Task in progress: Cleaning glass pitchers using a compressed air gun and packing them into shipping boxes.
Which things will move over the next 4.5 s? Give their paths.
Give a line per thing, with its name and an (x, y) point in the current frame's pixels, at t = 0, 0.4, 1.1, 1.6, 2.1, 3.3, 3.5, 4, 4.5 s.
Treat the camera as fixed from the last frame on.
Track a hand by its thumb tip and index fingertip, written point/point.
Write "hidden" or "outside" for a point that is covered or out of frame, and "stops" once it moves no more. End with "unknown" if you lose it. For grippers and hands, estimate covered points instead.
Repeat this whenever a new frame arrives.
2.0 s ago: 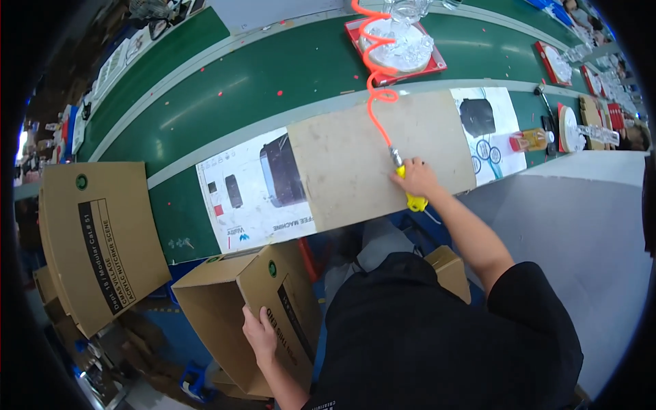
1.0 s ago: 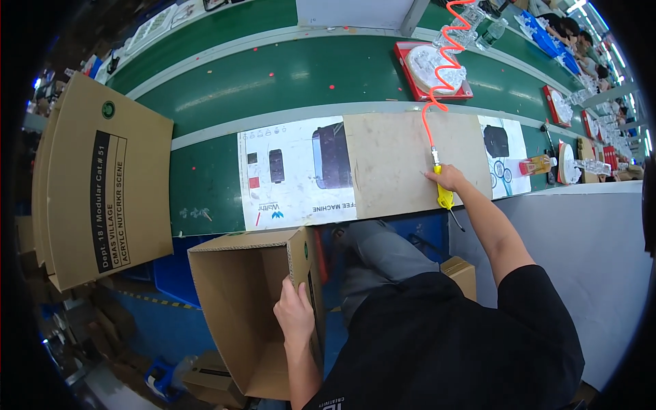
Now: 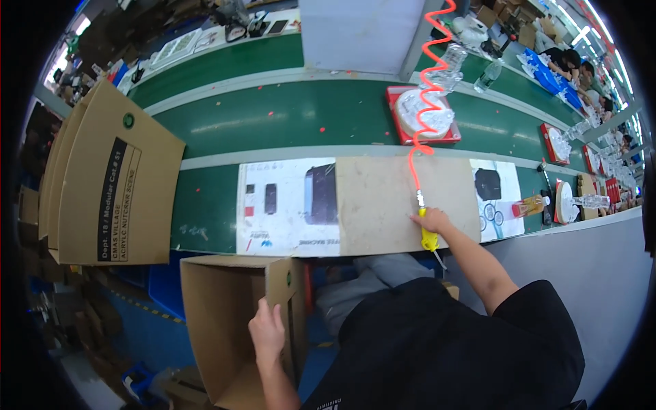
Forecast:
yellow compressed air gun: (427, 231) (422, 234) (421, 230) (421, 231) (423, 230) (360, 306) (352, 311) (363, 312) (361, 311)
open cardboard shipping box: (244, 326) (262, 330) (267, 339) (266, 345) (262, 329) (273, 318) stops
clear glass pitcher on a white and red base: (428, 100) (428, 100) (428, 100) (428, 100) (428, 100) (428, 100) (415, 100) (416, 105) (457, 204)
left hand: (276, 306)/(272, 302) (275, 308)/(269, 303) (282, 311)/(270, 302) (277, 326)/(266, 315) (274, 299)/(266, 287) (382, 306)/(367, 293) (371, 312)/(357, 301) (383, 318)/(374, 306) (380, 321)/(361, 293)
right hand: (410, 217)/(427, 215) (407, 219)/(420, 216) (410, 219)/(417, 212) (409, 219)/(417, 212) (411, 219)/(419, 211) (413, 253)/(385, 220) (429, 68)/(445, 49) (419, 79)/(435, 62) (456, 172)/(481, 139)

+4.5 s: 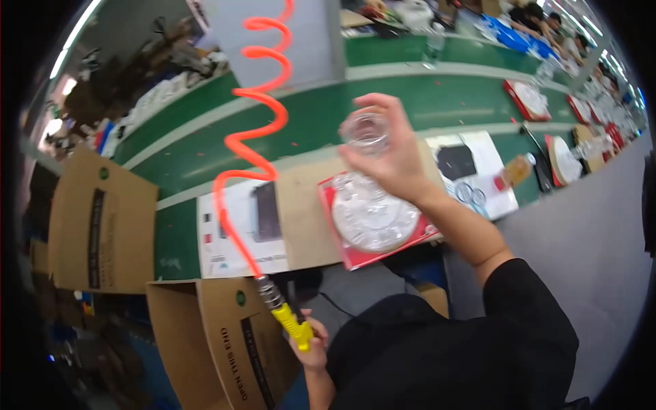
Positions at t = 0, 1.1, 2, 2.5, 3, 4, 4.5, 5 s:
yellow compressed air gun: (294, 328) (289, 319) stops
clear glass pitcher on a white and red base: (371, 193) (355, 219) stops
left hand: (315, 338)/(296, 309) (309, 329)/(295, 300) stops
right hand: (343, 154)/(360, 105) (405, 257)/(418, 260) (413, 270)/(418, 267) (399, 280)/(413, 267) (412, 270)/(420, 262) (412, 268)/(411, 265) (461, 265)/(464, 267) (414, 263)/(425, 260)

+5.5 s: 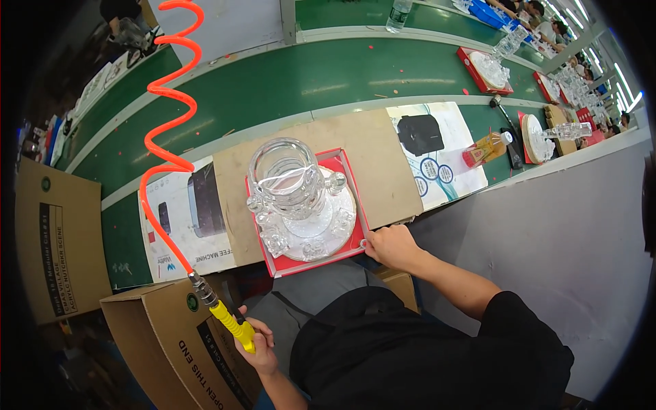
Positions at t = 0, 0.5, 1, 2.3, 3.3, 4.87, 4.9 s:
yellow compressed air gun: (236, 327) (236, 326) (239, 328) (238, 332) (209, 291) (256, 172) (257, 174)
left hand: (256, 332)/(239, 307) (258, 331)/(240, 308) (262, 331)/(242, 309) (259, 334)/(237, 311) (231, 290)/(213, 275) (268, 181)/(262, 178) (271, 179)/(265, 177)
right hand: (367, 244)/(378, 244) (386, 160)/(391, 163) (349, 172)/(358, 174) (356, 151)/(352, 158) (424, 223)/(422, 219) (270, 224)/(260, 136) (272, 226)/(264, 143)

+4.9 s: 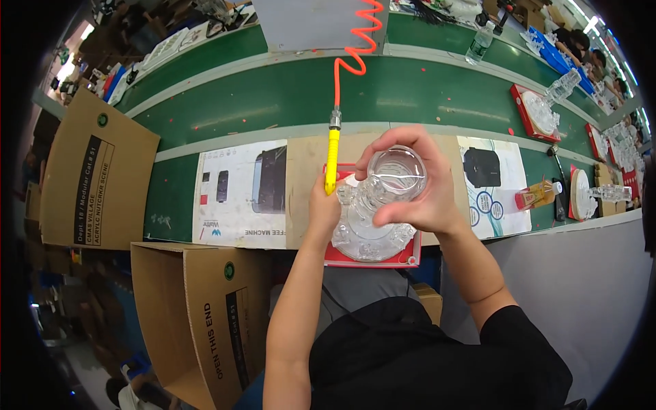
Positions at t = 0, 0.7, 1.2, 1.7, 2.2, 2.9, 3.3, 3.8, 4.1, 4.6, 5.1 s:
yellow compressed air gun: (331, 169) (331, 175) (337, 165) (340, 188) (314, 217) (615, 266) (645, 220) (620, 239) (596, 245) (550, 235) (510, 241)
clear glass pitcher on a white and red base: (376, 205) (384, 201) (393, 197) (389, 192) stops
left hand: (344, 177)/(338, 174) (347, 181)/(336, 171) (352, 176)/(341, 172) (355, 194)/(347, 186) (345, 223)/(337, 208) (419, 184)/(396, 119) (424, 176)/(402, 120) (421, 181)/(402, 122) (415, 190)/(400, 130) (402, 202)/(391, 137) (369, 199)/(377, 153)
right hand: (364, 215)/(376, 143) (378, 181)/(397, 128) (408, 174)/(442, 98) (383, 238)/(411, 204) (386, 269)/(410, 218) unknown

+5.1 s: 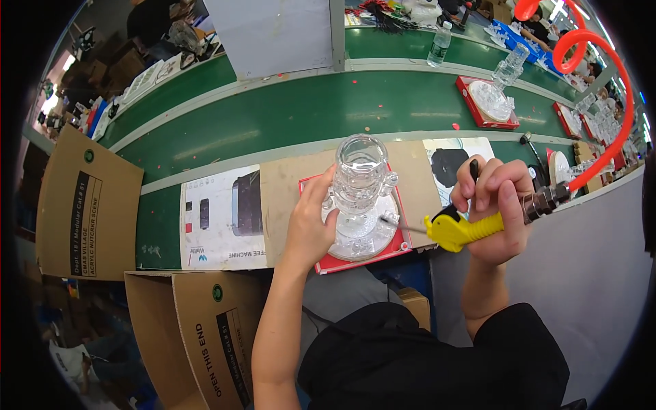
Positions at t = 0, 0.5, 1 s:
yellow compressed air gun: (461, 232) (446, 232) (430, 222)
left hand: (333, 211)/(333, 167) (333, 234)/(314, 205) (331, 242)/(313, 218)
right hand: (507, 186)/(493, 186) (479, 189)/(470, 191) (440, 190)/(434, 191)

